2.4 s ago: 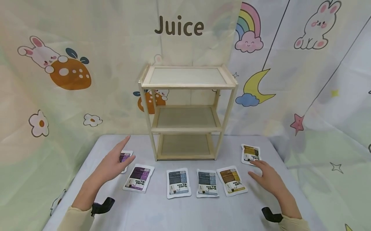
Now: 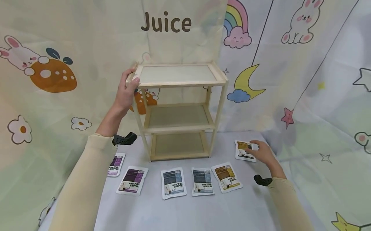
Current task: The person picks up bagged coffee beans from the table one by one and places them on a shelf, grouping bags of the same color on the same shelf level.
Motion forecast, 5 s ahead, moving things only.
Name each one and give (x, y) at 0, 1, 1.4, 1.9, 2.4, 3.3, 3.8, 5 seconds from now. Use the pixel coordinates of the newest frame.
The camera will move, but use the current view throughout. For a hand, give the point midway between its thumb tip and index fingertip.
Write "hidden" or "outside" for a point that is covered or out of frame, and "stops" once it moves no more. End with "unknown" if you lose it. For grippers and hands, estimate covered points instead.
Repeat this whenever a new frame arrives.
yellow-label coffee bag: (245, 151) (244, 148) (243, 145) (248, 135) (253, 106) (208, 60) (174, 64) (156, 72)
right hand: (250, 146) (243, 147) (244, 144) (247, 134) (254, 102) (207, 55) (173, 62) (153, 68)

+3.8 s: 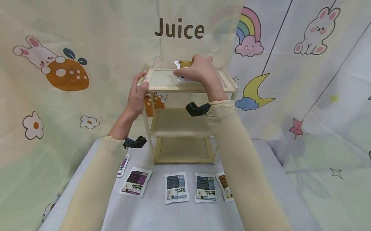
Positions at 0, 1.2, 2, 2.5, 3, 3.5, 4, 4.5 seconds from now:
yellow-label coffee bag: (186, 69) (167, 76) stops
right hand: (185, 68) (164, 72) (170, 64) (205, 77) (235, 118) (241, 152) (236, 177) (232, 183)

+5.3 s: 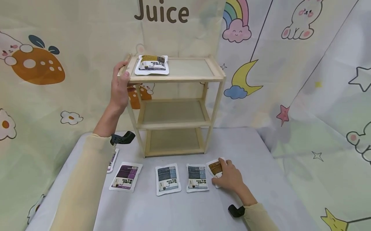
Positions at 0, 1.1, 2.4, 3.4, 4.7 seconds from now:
amber-label coffee bag: (219, 172) (217, 180) (228, 171) (226, 175) (222, 174)
right hand: (219, 170) (226, 158) (230, 163) (224, 178) (220, 171)

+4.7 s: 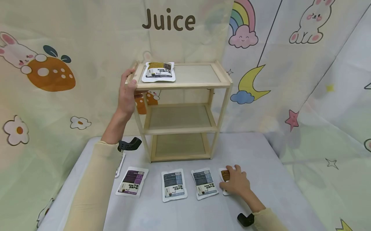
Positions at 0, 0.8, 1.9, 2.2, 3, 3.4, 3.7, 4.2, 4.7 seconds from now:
amber-label coffee bag: (230, 180) (251, 140) (217, 59) (198, 57) (190, 66) (192, 71) stops
right hand: (227, 177) (248, 135) (215, 57) (198, 57) (188, 63) (190, 66) (191, 64) (194, 54) (203, 83)

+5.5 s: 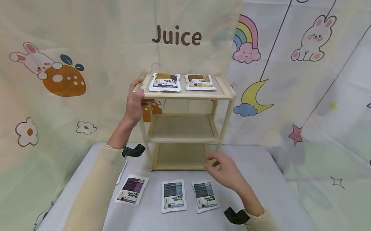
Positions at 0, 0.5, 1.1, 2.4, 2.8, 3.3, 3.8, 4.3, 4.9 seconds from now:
blue-label coffee bag: (205, 196) (205, 196) (202, 194) (201, 175) (196, 154) (185, 134) (174, 125) (169, 125) (167, 125)
right hand: (206, 163) (205, 180) (199, 191) (199, 169) (194, 148) (183, 128) (173, 118) (167, 121) (164, 122)

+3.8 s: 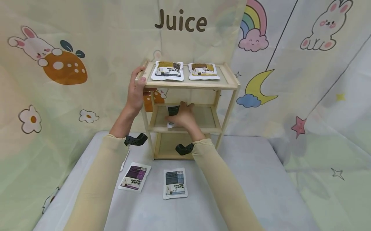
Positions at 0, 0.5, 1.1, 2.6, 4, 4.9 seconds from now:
blue-label coffee bag: (177, 116) (171, 116) (169, 116) stops
right hand: (175, 109) (169, 112) (167, 112) (168, 114) (176, 182) (168, 185)

